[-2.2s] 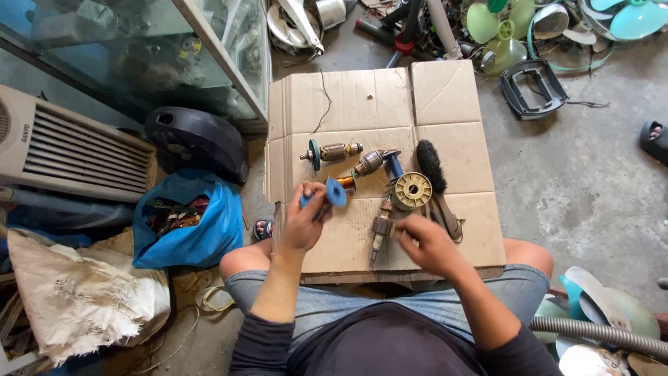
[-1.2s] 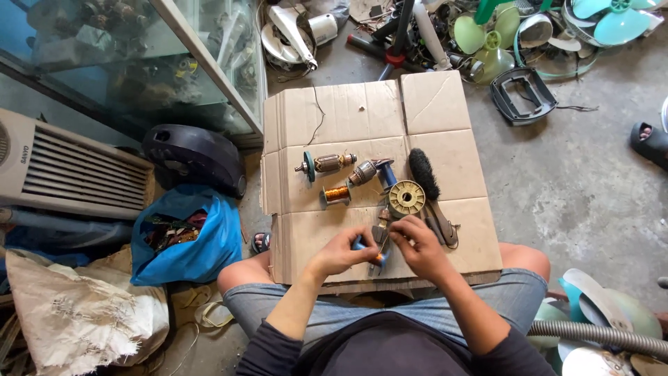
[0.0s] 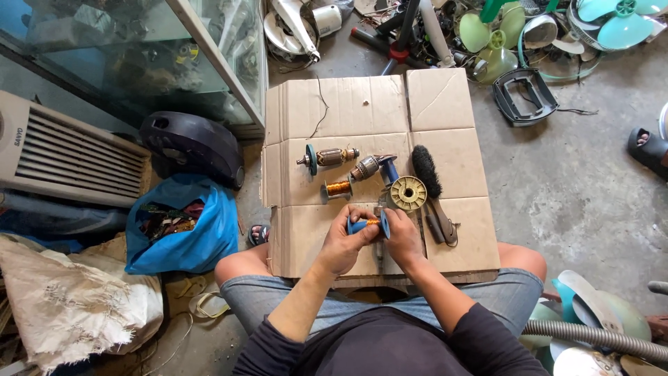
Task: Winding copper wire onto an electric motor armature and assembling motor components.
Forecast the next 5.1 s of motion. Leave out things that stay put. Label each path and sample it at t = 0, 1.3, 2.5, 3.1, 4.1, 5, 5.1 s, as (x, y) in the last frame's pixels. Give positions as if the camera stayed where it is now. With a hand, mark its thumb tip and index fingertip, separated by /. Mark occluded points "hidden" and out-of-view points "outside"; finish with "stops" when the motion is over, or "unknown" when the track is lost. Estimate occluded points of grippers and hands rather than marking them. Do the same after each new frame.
blue spool of copper wire: (368, 223) (358, 216) (355, 217) (351, 215) (356, 225) (366, 233) (364, 227)
left hand: (380, 224)/(358, 220) (366, 215)/(345, 213) (357, 216)/(338, 214) (355, 214)/(335, 213) (347, 210)/(352, 216) (367, 223)/(355, 221) (372, 226)/(359, 222)
right hand: (384, 231)/(383, 210) (381, 226)/(373, 221) (382, 225)/(379, 224) (387, 235)/(384, 241) (387, 235)/(387, 239) (369, 248)/(371, 250) (368, 248)/(370, 249)

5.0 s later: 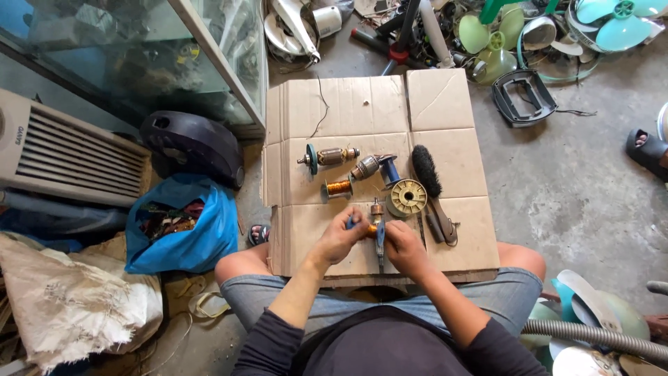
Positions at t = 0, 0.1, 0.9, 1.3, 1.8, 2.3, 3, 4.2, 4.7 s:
blue spool of copper wire: (368, 229) (366, 223) (370, 220) (366, 216) (359, 208) (372, 229) (369, 226) (357, 209) (363, 208)
left hand: (369, 219)/(357, 217) (374, 221)/(361, 218) (381, 224)/(359, 216) (376, 218)/(355, 213) (370, 214)/(347, 209) (379, 229)/(371, 228) (378, 231)/(360, 217) (365, 206)/(348, 204) (372, 207)/(354, 203)
right hand: (371, 244)/(373, 246) (369, 244)/(372, 245) (381, 230)/(382, 224) (386, 227)/(381, 221) (380, 239)/(380, 239) (384, 238)/(383, 241) (384, 225)/(378, 222) (387, 224)/(381, 219) (381, 220)/(381, 217)

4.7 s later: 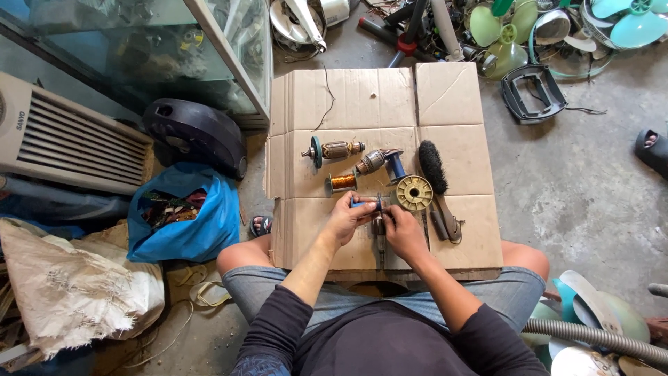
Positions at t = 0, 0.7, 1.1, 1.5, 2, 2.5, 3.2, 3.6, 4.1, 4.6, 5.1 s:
blue spool of copper wire: (366, 205) (370, 226) (369, 219) (368, 220) (368, 222) (371, 220) (364, 217) (364, 217) (359, 208) (371, 229) (366, 226)
left hand: (376, 204)/(358, 200) (373, 231)/(367, 222) (376, 215)/(365, 216) (371, 213)/(361, 214) (376, 223)/(366, 222) (378, 216)/(365, 215) (370, 211)/(358, 213) (370, 210)/(358, 212) (369, 202)/(358, 207) (381, 226)/(369, 225) (371, 216)/(360, 217)
right hand: (385, 218)/(384, 215) (384, 236)/(383, 233) (391, 223)/(382, 215) (385, 218)/(383, 213) (379, 239)/(381, 239) (388, 220)/(384, 214) (381, 220)/(380, 216) (386, 217)/(388, 216) (374, 236)/(378, 234) (385, 220)/(382, 216) (389, 220)/(389, 217)

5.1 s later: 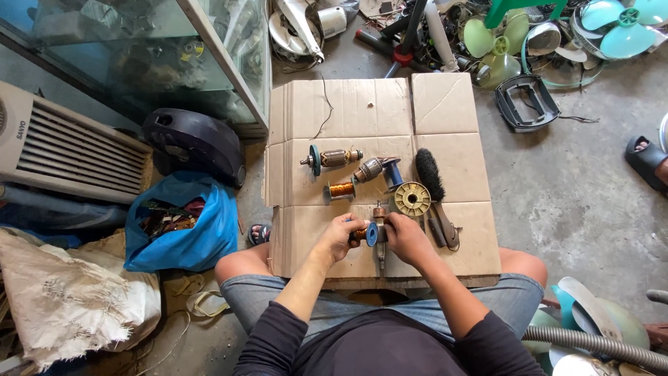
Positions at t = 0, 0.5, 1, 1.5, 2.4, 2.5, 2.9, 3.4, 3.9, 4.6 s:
blue spool of copper wire: (363, 233) (359, 216) (371, 245) (364, 236) (372, 236) (369, 233) (370, 238) (366, 218) (375, 243) (368, 235)
left hand: (368, 223)/(357, 225) (361, 207)/(352, 215) (375, 226)/(365, 237) (368, 225)/(359, 226) (379, 231)/(368, 231) (373, 224)/(361, 225) (375, 228)/(365, 229) (374, 213)/(363, 218) (383, 234)/(374, 240) (369, 226)/(366, 228)
right hand: (386, 227)/(386, 225) (376, 239)/(374, 238) (383, 238)/(381, 238) (379, 231)/(378, 225) (387, 228)/(381, 223) (383, 226)/(379, 221) (386, 225)/(384, 219) (380, 250)/(381, 244) (388, 232)/(382, 228) (387, 233)/(385, 223)

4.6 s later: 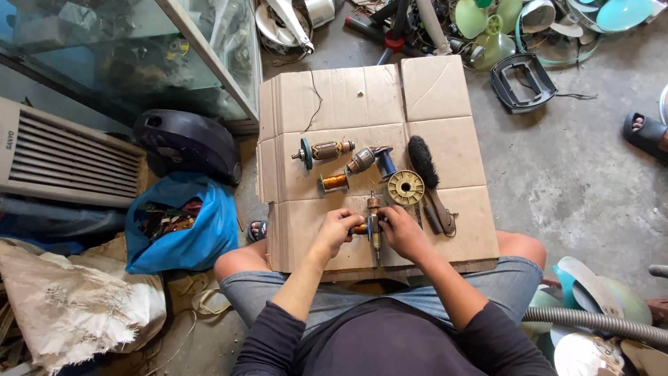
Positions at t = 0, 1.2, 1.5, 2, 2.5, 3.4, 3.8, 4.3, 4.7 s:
blue spool of copper wire: (362, 228) (363, 239) (359, 242) (369, 229) (367, 240) (371, 244) (369, 232) (362, 216) (362, 236)
left hand: (363, 218)/(360, 221) (366, 228)/(363, 230) (363, 229)/(358, 232) (369, 219)/(365, 227) (371, 232)/(370, 231) (375, 233)/(374, 233) (372, 223)/(370, 224) (366, 211)/(358, 212) (366, 237)/(364, 233)
right hand: (382, 225)/(379, 215) (373, 216)/(373, 211) (372, 240)/(373, 239) (381, 225)/(374, 222) (379, 223)/(371, 218) (384, 219)/(383, 216) (375, 221)/(372, 217) (373, 234)/(374, 231) (374, 231)/(368, 226)

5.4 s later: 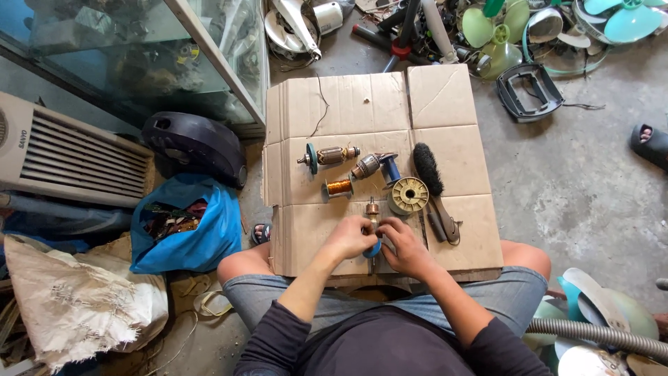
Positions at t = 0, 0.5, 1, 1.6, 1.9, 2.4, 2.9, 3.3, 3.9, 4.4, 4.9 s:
blue spool of copper wire: (371, 243) (375, 240) (374, 243) (372, 238) (368, 214) (372, 238) (375, 245) (376, 242) (368, 216) (371, 243) (370, 233)
left hand: (375, 239)/(373, 240) (378, 236)/(377, 235) (376, 234)/(376, 235) (376, 227)/(375, 228) (381, 210)/(363, 212) (381, 242)/(372, 235) (381, 238)/(379, 237) (379, 233)/(378, 232) (369, 212)/(364, 214) (378, 242)/(375, 239) (374, 225)/(373, 224)
right hand: (382, 246)/(377, 233) (381, 227)/(380, 224) (389, 226)/(391, 223) (381, 231)/(380, 231) (378, 241)/(382, 238) (386, 227)/(379, 226) (386, 225)/(383, 219) (386, 221)/(383, 219) (379, 241)/(378, 236) (384, 225)/(378, 221) (383, 230)/(380, 223)

